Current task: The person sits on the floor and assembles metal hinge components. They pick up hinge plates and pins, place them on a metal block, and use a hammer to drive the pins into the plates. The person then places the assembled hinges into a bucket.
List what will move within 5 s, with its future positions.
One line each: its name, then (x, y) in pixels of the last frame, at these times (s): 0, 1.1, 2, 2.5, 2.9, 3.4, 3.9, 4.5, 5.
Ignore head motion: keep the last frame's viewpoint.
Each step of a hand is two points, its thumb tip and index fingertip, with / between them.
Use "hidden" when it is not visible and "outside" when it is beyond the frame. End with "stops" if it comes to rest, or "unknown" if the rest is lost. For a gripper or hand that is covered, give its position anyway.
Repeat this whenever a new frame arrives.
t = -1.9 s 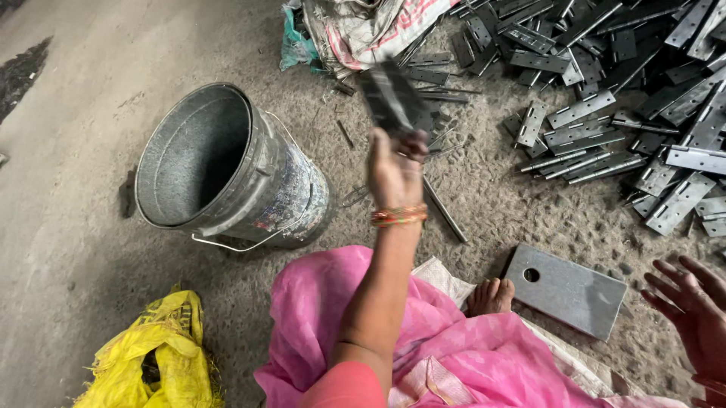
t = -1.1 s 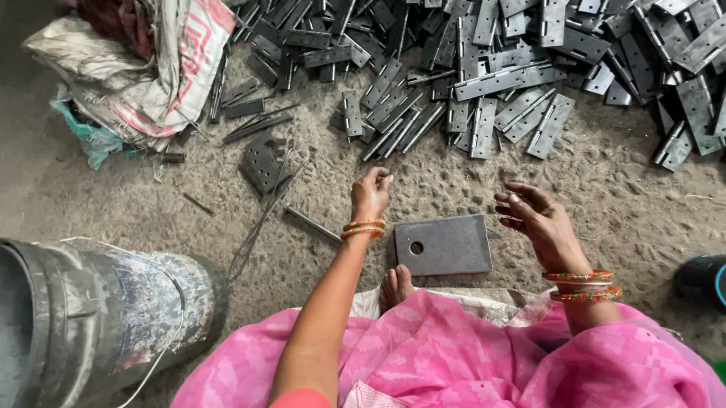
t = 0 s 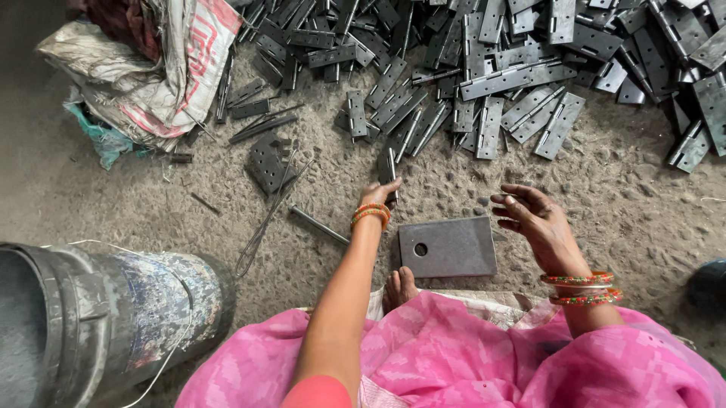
long steel bolt used as hammer: (320, 226) (320, 226) (320, 226) (320, 226) (320, 226) (313, 220) (307, 229) (163, 220) (434, 237)
dark steel hinge: (388, 176) (460, 205) (416, 248) (423, 261) (427, 235) (448, 212) (439, 221) (447, 234) (451, 239)
left hand: (403, 174)/(392, 182) (458, 232)/(445, 224) (401, 281)/(387, 258) (402, 272)/(406, 256) (389, 237)/(398, 233) (342, 222)/(323, 235) (332, 236)/(327, 247) (218, 285)/(240, 261) (418, 273)/(412, 251)
right hand: (512, 201)/(503, 189) (541, 188)/(529, 175) (432, 241)/(423, 220) (433, 263)/(424, 231) (449, 240)/(445, 233) (462, 214)/(460, 201) (444, 226)/(440, 209) (451, 238)/(441, 221) (453, 238)/(445, 221)

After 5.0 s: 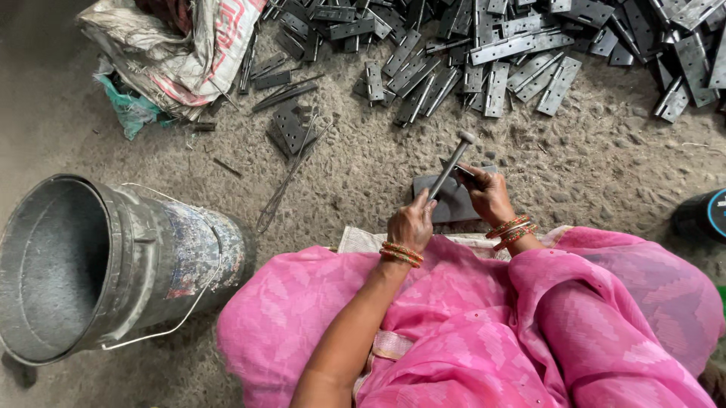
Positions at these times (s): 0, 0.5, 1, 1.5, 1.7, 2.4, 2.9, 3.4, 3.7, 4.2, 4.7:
long steel bolt used as hammer: (447, 170) (239, 283) (411, 85) (456, 172) (430, 110) (424, 133) (445, 170) (367, 180) (386, 135) stops
dark steel hinge: (461, 173) (463, 173) (464, 175) (464, 176) (465, 176) (466, 176) (467, 177) (460, 184) (454, 183) (350, 175) hidden
left hand: (434, 198)/(429, 183) (366, 217)/(365, 182) (401, 164)/(398, 144) (440, 202)/(436, 190) (410, 169)/(410, 156) (405, 182)/(403, 171) (427, 199)/(421, 186) (387, 187)/(388, 185) (417, 188)/(427, 190) (327, 194)/(329, 194) (218, 183)/(227, 177)
right hand: (461, 176)/(456, 162) (464, 177)/(458, 161) (463, 178)/(459, 166) (465, 181)/(459, 167) (465, 179)/(460, 166) (464, 178)/(461, 166) (463, 178)/(459, 165) (475, 174)/(474, 172) (473, 170)/(471, 171) (481, 161)/(468, 155) (542, 149)/(540, 124)

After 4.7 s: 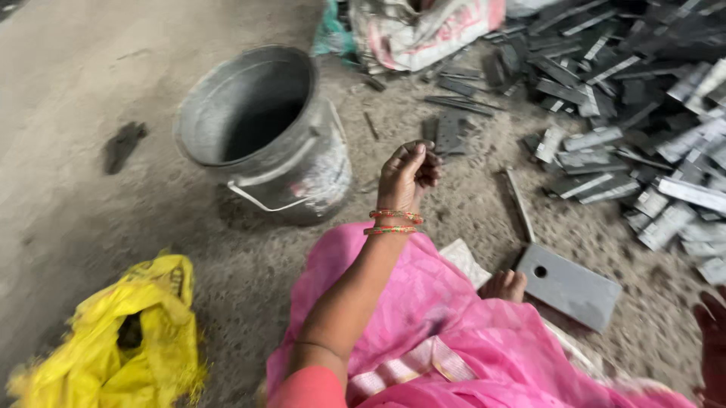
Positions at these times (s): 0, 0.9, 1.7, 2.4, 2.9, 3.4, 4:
dark steel hinge: (579, 184) (628, 162) (616, 173) (670, 271) (665, 269) (649, 268) (671, 266)
left hand: (420, 147)/(427, 147) (621, 180)/(608, 157) (587, 200)/(585, 196) (615, 283)/(606, 270) (600, 274)/(601, 269) (585, 264)/(592, 262) (601, 189)/(599, 180)
right hand: (709, 320)/(724, 297) (725, 265)/(710, 256) (713, 273)/(698, 264) (630, 268)/(615, 271) (613, 279)/(611, 269) (607, 284)/(604, 280) (627, 281)/(622, 272)

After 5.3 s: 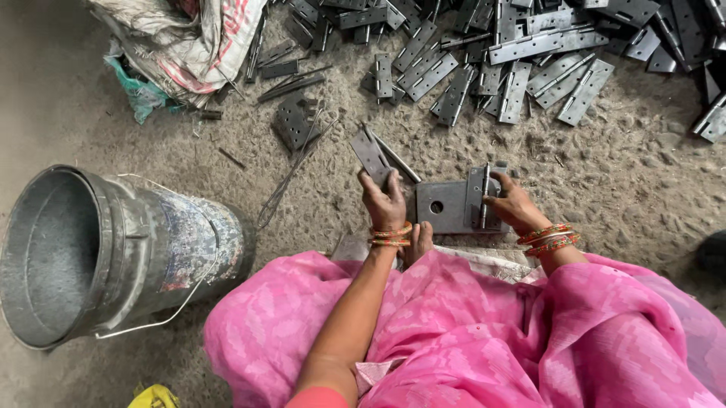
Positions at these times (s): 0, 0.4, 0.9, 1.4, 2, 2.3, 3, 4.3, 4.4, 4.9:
dark steel hinge: (371, 156) (418, 171) (428, 182) (467, 178) (455, 195) (450, 202) (459, 195) stops
dark steel hinge: (456, 95) (456, 95) (456, 95) (456, 95) (456, 95) (456, 95) (456, 95) (429, 125) (416, 118) (412, 189)
left hand: (391, 177)/(376, 173) (415, 195)/(406, 184) (424, 205)/(416, 196) (454, 199)/(456, 194) (432, 199)/(432, 200) (429, 199)/(438, 201) (463, 222)/(459, 205) (427, 126)/(427, 129) (413, 124)/(415, 126) (407, 208)/(401, 197)
right hand: (484, 201)/(491, 175) (483, 195)/(483, 177) (470, 193)/(468, 181) (464, 189)/(473, 175) (465, 201)/(468, 191) (466, 205)/(470, 205) (480, 200)/(482, 183) (490, 173)/(491, 159) (490, 175)/(490, 161) (494, 201)/(491, 185)

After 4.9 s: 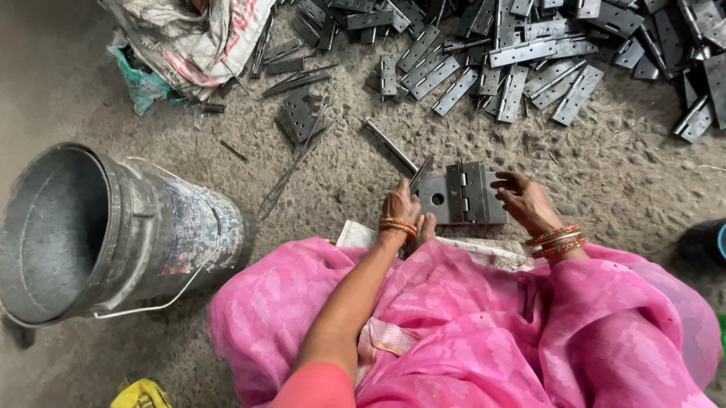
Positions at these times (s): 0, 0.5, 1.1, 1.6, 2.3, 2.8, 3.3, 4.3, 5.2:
dark steel hinge: (481, 195) hidden hidden hidden hidden hidden hidden hidden (512, 184)
dark steel hinge: (465, 192) (465, 192) (465, 192) (465, 192) (465, 192) (465, 192) (465, 192) (465, 192) (509, 184)
dark steel hinge: (420, 176) (420, 166) (475, 224) (473, 230) (475, 235) (478, 236) (466, 235) (420, 176) (506, 183)
left hand: (414, 194)/(408, 183) (418, 188)/(408, 175) (451, 250)/(448, 228) (456, 249)/(448, 235) (441, 244)/(443, 236) (448, 247)/(449, 234) (456, 253)/(465, 235) (423, 183)/(421, 179) (496, 218)/(492, 199)
right hand: (497, 186)/(494, 173) (472, 215)/(466, 198) (477, 216)/(471, 202) (474, 230)/(474, 205) (468, 234)/(466, 207) (468, 231)/(465, 219) (473, 244)/(462, 221) (492, 182)/(498, 173) (497, 180)/(542, 195)

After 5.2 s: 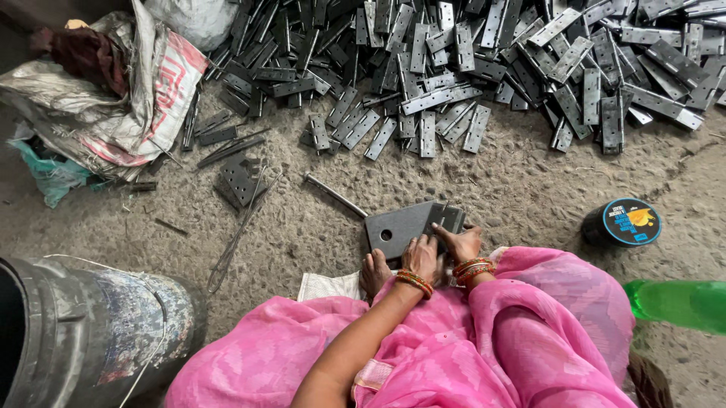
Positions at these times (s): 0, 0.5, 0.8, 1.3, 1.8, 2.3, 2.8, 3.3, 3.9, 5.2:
long steel bolt used as hammer: (336, 195) (336, 195) (336, 195) (336, 195) (336, 195) (336, 195) (332, 184) (313, 197) (332, 208) (348, 234)
dark steel hinge: (446, 222) (448, 231) (436, 245) (423, 217) (417, 224) (419, 218) (418, 214) (417, 217) (412, 217) (418, 220)
dark steel hinge: (444, 221) (445, 229) (436, 242) (423, 214) (418, 223) (421, 218) (421, 215) (419, 217) (412, 217) (418, 219)
dark steel hinge: (441, 223) (443, 232) (434, 245) (423, 219) (416, 226) (418, 221) (417, 216) (417, 219) (412, 219) (417, 222)
left hand: (441, 253)/(434, 237) (443, 250)/(425, 225) (439, 259)/(418, 246) (415, 225)/(403, 209) (406, 232)/(403, 211) (374, 211)/(374, 196) (359, 188)/(351, 199) (328, 206)/(330, 209) (343, 214)/(346, 221) (369, 259)/(365, 241)
right hand: (433, 221)/(471, 226) (433, 237)/(450, 235) (424, 247)/(434, 236) (413, 231)/(421, 209) (405, 234)/(405, 211) (408, 226)/(407, 211) (407, 222)/(407, 208) (405, 223)/(405, 207) (397, 225)/(400, 211) (404, 225)/(406, 213)

